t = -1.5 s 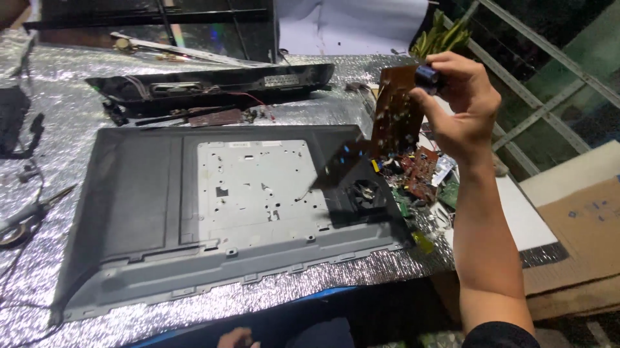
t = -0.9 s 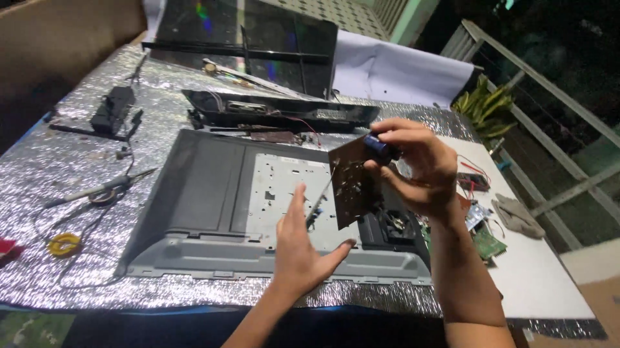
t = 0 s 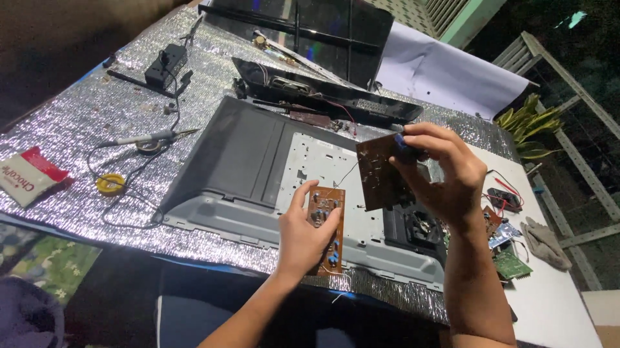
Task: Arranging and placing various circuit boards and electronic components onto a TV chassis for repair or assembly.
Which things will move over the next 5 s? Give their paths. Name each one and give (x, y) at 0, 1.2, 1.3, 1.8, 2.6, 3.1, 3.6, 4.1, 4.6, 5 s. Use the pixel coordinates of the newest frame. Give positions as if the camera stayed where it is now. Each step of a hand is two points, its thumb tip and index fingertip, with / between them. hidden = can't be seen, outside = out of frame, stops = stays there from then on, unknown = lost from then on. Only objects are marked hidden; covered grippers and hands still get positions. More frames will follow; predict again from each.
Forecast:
orange circuit board with large capacitors: (386, 172) (353, 178) (354, 177) (355, 182) (348, 221) (321, 192) (309, 190) (315, 191) stops
brown circuit board with white wire: (325, 230) (318, 174) (318, 173) (314, 175) (308, 207) (283, 172) (281, 182) stops
left hand: (339, 210)/(318, 181) (319, 139)/(307, 133) (315, 139)/(305, 139) (310, 146)/(304, 151) (304, 174)/(296, 184) (273, 141)/(265, 143) (280, 150)/(264, 156) (277, 156)/(266, 158) (276, 164)/(269, 167) (281, 162)/(271, 165)
right hand: (395, 151)/(405, 141) (356, 161)/(360, 149) (357, 162)/(361, 151) (359, 166)/(366, 155) (354, 206)/(359, 192) (325, 174)/(331, 159) (321, 176)/(328, 165) (322, 174)/(327, 161) (318, 174)/(322, 162) (318, 178)/(324, 158)

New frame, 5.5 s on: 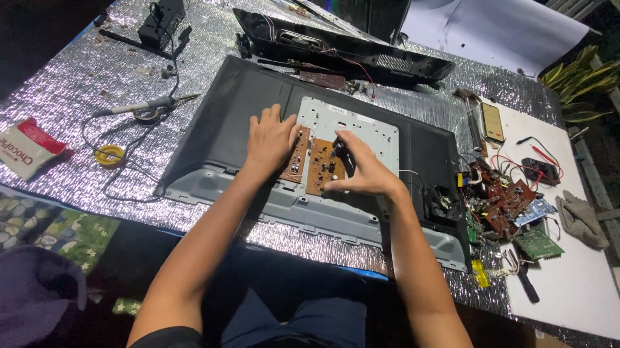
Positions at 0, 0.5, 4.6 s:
reddish circuit board with blue capacitors: (511, 206) (511, 206) (588, 135)
left hand: (297, 124)/(291, 121) (301, 125)/(293, 128) (206, 269)/(215, 268)
right hand: (324, 191)/(334, 131) (323, 175)/(334, 131) (559, 163)/(612, 150)

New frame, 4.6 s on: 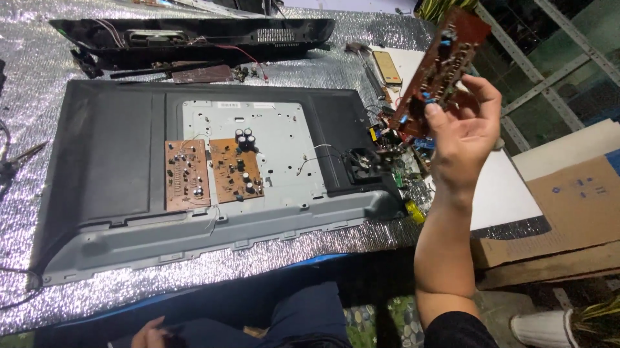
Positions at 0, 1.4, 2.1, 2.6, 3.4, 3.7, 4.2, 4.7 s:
reddish circuit board with blue capacitors: (441, 72) (288, 123) (270, 157) (269, 161) (263, 164) stops
small yellow circuit board: hidden (293, 195) (306, 212) (307, 213) (308, 207) (306, 186) (305, 185) (295, 187)
left hand: (153, 327)/(166, 319) (298, 194)/(268, 177) (283, 196)/(292, 223) (282, 197)/(291, 221) (292, 197)/(298, 220) (279, 209)/(287, 231) (263, 242)/(271, 264) (226, 275)/(239, 288)
right hand: (430, 105)/(465, 80) (298, 141)/(315, 116) (281, 168)/(292, 144) (279, 169)/(279, 155) (309, 217)/(299, 196) (315, 193)/(306, 177) (304, 187)/(297, 169) (280, 203)/(275, 184)

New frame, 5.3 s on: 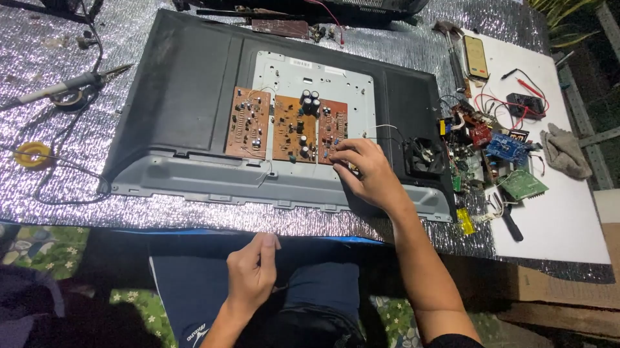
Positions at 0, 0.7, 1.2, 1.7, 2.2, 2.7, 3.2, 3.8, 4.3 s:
small yellow circuit board: (353, 167) (365, 162) (363, 163) (364, 164) (366, 165) (363, 164) stops
left hand: (269, 241)/(279, 254) (245, 250)/(252, 267) (234, 253)/(230, 276) (241, 258)/(234, 279) (242, 258)/(236, 280) (242, 259)/(235, 280) (243, 259)/(237, 281) (249, 266)/(240, 280) (253, 266)/(256, 268)
right hand: (336, 167)/(333, 158) (368, 174)/(367, 153) (370, 174)/(367, 150) (369, 174)/(366, 148) (398, 172)/(399, 146) (376, 175)/(373, 154) (386, 174)/(387, 142) (481, 194)/(492, 181) (455, 186)/(462, 178)

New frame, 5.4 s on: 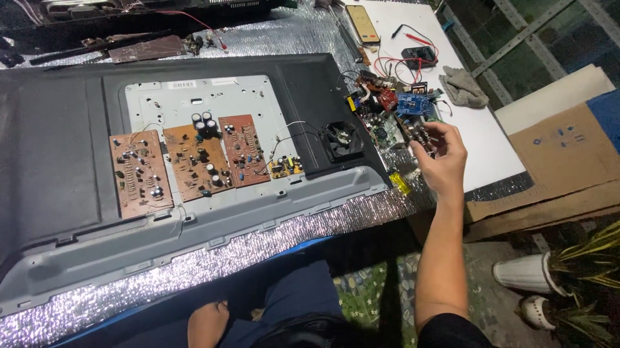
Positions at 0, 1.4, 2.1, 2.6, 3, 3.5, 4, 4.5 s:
small dark board with connector jacks: (418, 134) (399, 139) (413, 90) (440, 63) (370, 89) (299, 120) (304, 151) (304, 153)
left hand: (221, 304)/(228, 309) (224, 303)/(224, 320) (223, 303)/(224, 318) (224, 301)/(224, 316) (226, 303)/(225, 319) (224, 303)/(227, 314) (225, 303)/(224, 324) (223, 304)/(225, 320)
right hand: (413, 143)/(424, 126) (387, 141)/(386, 135) (416, 93)/(423, 86) (450, 69)/(450, 59) (378, 99)/(373, 78) (307, 124)/(299, 109) (317, 150)/(308, 143) (315, 158)/(307, 153)

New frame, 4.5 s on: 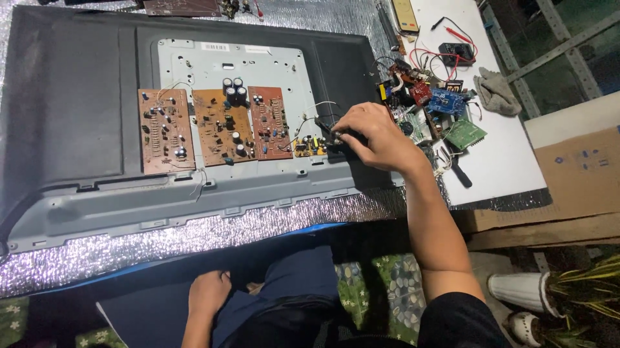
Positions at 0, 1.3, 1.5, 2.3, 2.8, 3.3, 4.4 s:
small dark board with connector jacks: (330, 133) (336, 143) stops
right hand: (341, 139)/(334, 133) (350, 144)/(340, 131) (350, 148)/(339, 140) (346, 151)/(339, 142) (342, 154)/(337, 142) (344, 159)/(337, 145) (335, 165)/(327, 129)

